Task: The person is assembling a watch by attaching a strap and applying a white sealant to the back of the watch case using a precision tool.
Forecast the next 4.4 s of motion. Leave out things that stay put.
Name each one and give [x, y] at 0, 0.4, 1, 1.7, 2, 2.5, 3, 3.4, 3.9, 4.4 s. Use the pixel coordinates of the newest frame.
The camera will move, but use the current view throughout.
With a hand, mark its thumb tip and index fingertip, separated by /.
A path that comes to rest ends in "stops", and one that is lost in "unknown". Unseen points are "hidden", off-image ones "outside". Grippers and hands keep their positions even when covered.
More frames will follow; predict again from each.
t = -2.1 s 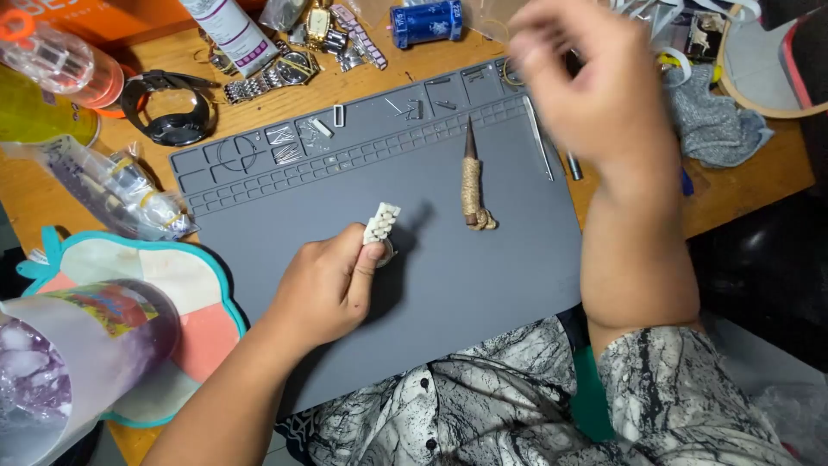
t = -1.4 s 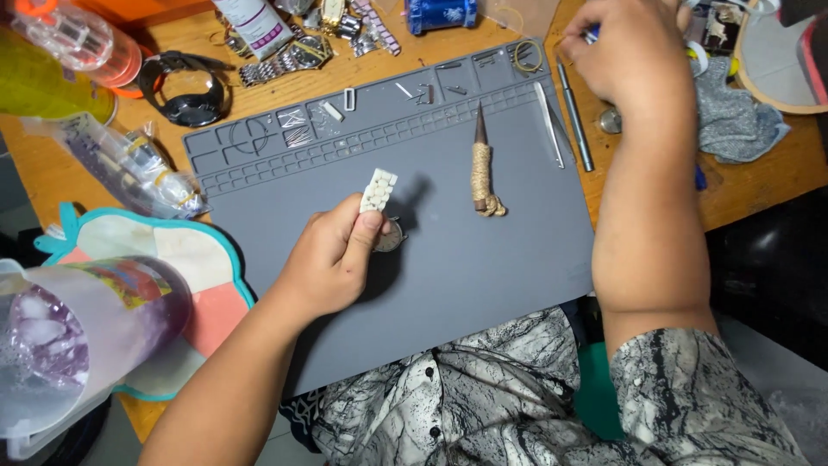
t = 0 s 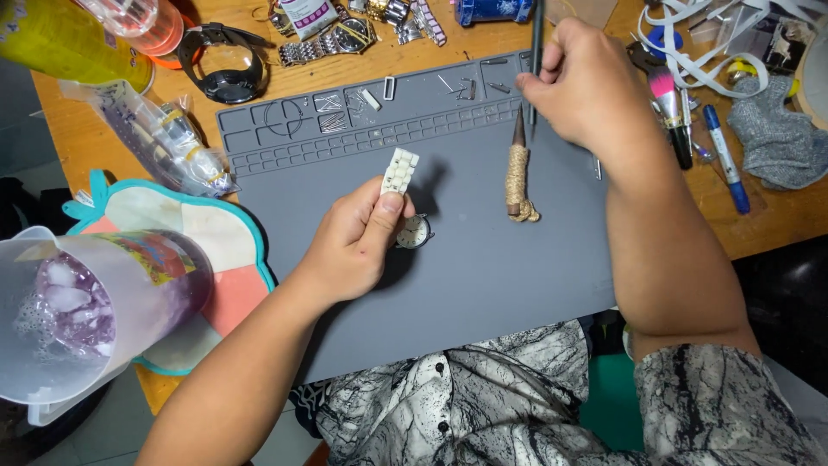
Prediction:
white watch strap bundle: [397, 176] [397, 175] [409, 185] [327, 133] [330, 190] [420, 216] [405, 176] [402, 181] [387, 178] [420, 230]
yellow rubber band: hidden hidden [436, 161] [395, 196] [405, 194] [427, 200] [400, 201] [402, 201] [406, 194] [438, 226]
dark metal spring bar tool: [536, 58] [650, 57] [605, 66] stops
left hand: [395, 198]/[406, 219] [394, 195]/[405, 220] [402, 205]/[402, 214] [334, 161]/[362, 174] [331, 203]/[358, 196] [406, 221]/[416, 209] [392, 196]/[389, 188] [390, 196]/[398, 190] [374, 188]/[401, 215] [409, 231]/[426, 227]
right hand: [525, 77]/[553, 77] [651, 54]/[666, 53] [443, 245]/[424, 206] [442, 277]/[461, 253] [538, 142]/[498, 186] [568, 146]/[398, 168] [452, 297]/[416, 248] [428, 327]/[420, 272] [431, 244]/[445, 231] [483, 126]/[462, 199]

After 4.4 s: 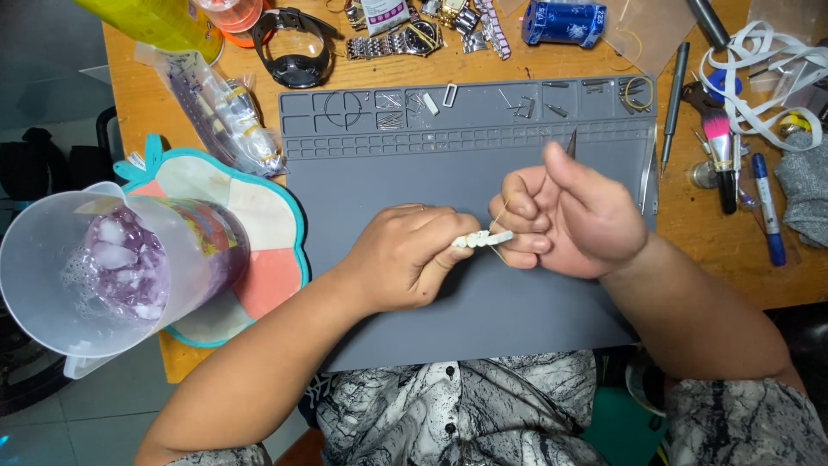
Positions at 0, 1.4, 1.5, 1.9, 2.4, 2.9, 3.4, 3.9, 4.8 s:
white watch strap bundle: [476, 239] [469, 234] [473, 240] [475, 206] [455, 205] [481, 219] [478, 205] [467, 206] [479, 223]
yellow rubber band: [493, 238] [498, 215] [493, 227] [465, 212] [481, 217] [489, 208] [483, 213] [479, 217] [471, 224]
left hand: [468, 239]/[480, 237] [460, 239]/[473, 233] [465, 240]/[474, 235] [455, 222]/[453, 219] [451, 215]/[469, 213] [463, 230]/[450, 231] [446, 231]/[443, 225] [457, 227]/[471, 235] [431, 242]/[441, 233]
right hand: [555, 147]/[521, 215] [601, 124]/[538, 204] [635, 144]/[498, 205] [506, 330]/[456, 247] [561, 133]/[492, 153] [645, 227]/[516, 109] [519, 339]/[463, 226] [536, 187]/[516, 184] [534, 239]/[498, 168]

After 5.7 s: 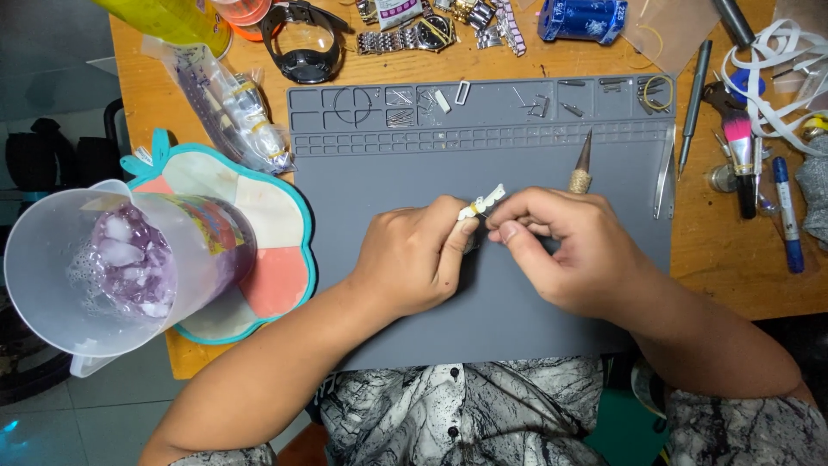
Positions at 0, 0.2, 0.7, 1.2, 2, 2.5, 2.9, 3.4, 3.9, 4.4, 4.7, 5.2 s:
white watch strap bundle: [479, 206] [475, 206] [461, 189] [469, 218] [500, 234] [469, 192] [465, 192] [460, 183] [457, 176] [475, 221] [485, 223] [464, 209]
yellow rubber band: [475, 210] [473, 208] [470, 210] [483, 228] [507, 220] [468, 200] [471, 205] [465, 197] [465, 194] [499, 201] [501, 210] [486, 208]
left hand: [467, 223]/[459, 225] [464, 222]/[457, 230] [452, 205]/[449, 231] [461, 236]/[472, 242] [469, 241]/[466, 238] [459, 209]/[460, 224] [447, 210]/[472, 231] [446, 207]/[464, 228] [441, 197]/[462, 222] [467, 234]/[479, 228] [453, 224]/[476, 217] [458, 217]/[465, 203]
right hand: [506, 230]/[496, 224] [493, 254]/[498, 250] [484, 268]/[494, 254] [548, 208]/[495, 181] [635, 210]/[525, 131] [496, 269]/[489, 233] [513, 260]/[507, 225] [506, 252]/[512, 198] [526, 321]/[524, 260] [672, 160]/[546, 112] [727, 183]/[571, 78] [494, 292]/[482, 195]

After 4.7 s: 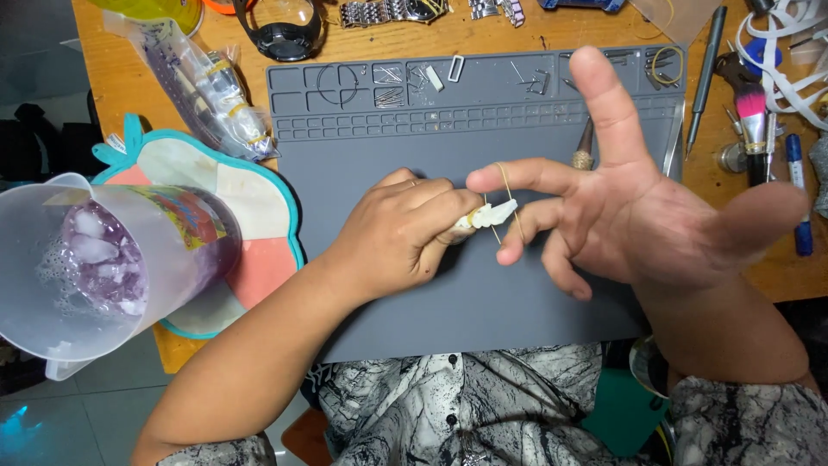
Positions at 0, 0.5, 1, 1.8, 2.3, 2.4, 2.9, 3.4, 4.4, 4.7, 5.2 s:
white watch strap bundle: [484, 216] [462, 200] [478, 195] [458, 222] [485, 229] [488, 227] [486, 239] [488, 247] [504, 263] [497, 261] [496, 258]
yellow rubber band: [502, 207] [485, 202] [473, 199] [483, 221] [510, 202] [510, 202] [486, 236] [489, 246] [502, 251] [492, 251] [500, 247]
left hand: [450, 218]/[474, 210] [455, 209]/[463, 194] [468, 215]/[478, 207] [459, 227]/[469, 211] [457, 213]/[476, 209] [453, 212]/[474, 209] [464, 226]/[467, 221] [448, 243]/[475, 235] [459, 256]/[487, 251] [444, 277]/[479, 250] [475, 253]/[461, 254]
right hand: [765, 182]/[580, 57] [494, 292]/[481, 189] [491, 284]/[501, 263] [541, 254]/[522, 260] [659, 181]/[551, 125] [661, 190]/[550, 117] [632, 234]/[553, 194] [631, 238]/[555, 208] [561, 352]/[553, 290] [575, 327]/[564, 250] [589, 165]/[523, 150]

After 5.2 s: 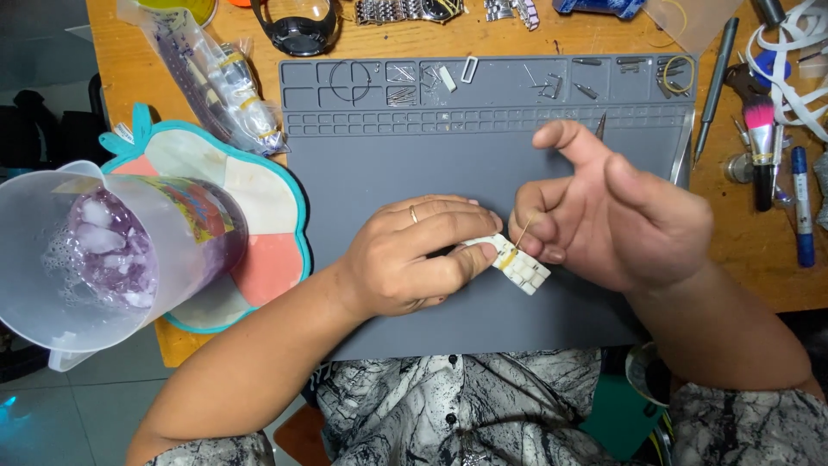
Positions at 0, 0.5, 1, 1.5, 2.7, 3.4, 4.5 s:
white watch strap bundle: [510, 260] [516, 262] [468, 204] [452, 203] [500, 267] [475, 228] [449, 214]
yellow rubber band: [514, 250] [517, 252] [487, 208] [479, 201] [506, 265] [487, 222] [462, 199]
left hand: [489, 255]/[474, 256] [479, 261]/[490, 251] [473, 216]/[453, 209] [465, 204]/[441, 207] [481, 265]/[473, 267] [488, 233]/[498, 230] [466, 212]/[460, 206]
right hand: [607, 171]/[539, 154] [616, 266]/[604, 202] [525, 299]/[533, 253] [596, 244]/[558, 190] [633, 181]/[535, 148] [576, 290]/[565, 141] [569, 389]/[574, 267]

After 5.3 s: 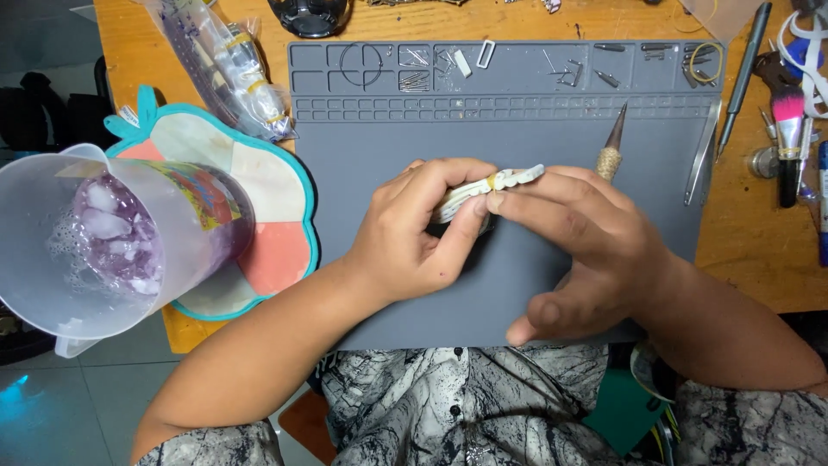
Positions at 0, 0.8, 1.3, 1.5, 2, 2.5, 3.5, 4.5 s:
white watch strap bundle: [484, 188] [479, 179] [519, 175] [515, 177] [463, 151] [452, 160] [460, 177] [481, 184]
yellow rubber band: [493, 183] [501, 166] [535, 167] [537, 172] [485, 195] [471, 204] [444, 223] hidden
yellow rubber band: [705, 62] [705, 62] [705, 62] [705, 62] [705, 62] [706, 60] [708, 55] [578, 163]
left hand: [480, 200]/[486, 175] [487, 189]/[491, 179] [494, 188]/[500, 171] [488, 190]/[498, 172] [462, 158]/[477, 130] [462, 150]/[478, 161] [460, 155]/[497, 165] [485, 184]/[515, 186]
right hand: [513, 350]/[512, 319] [538, 197]/[583, 108] [533, 176]/[525, 175] [531, 177]/[536, 159] [504, 240]/[505, 192] [697, 60]/[706, 58] [720, 75]/[705, 53] [599, 145]/[599, 117]

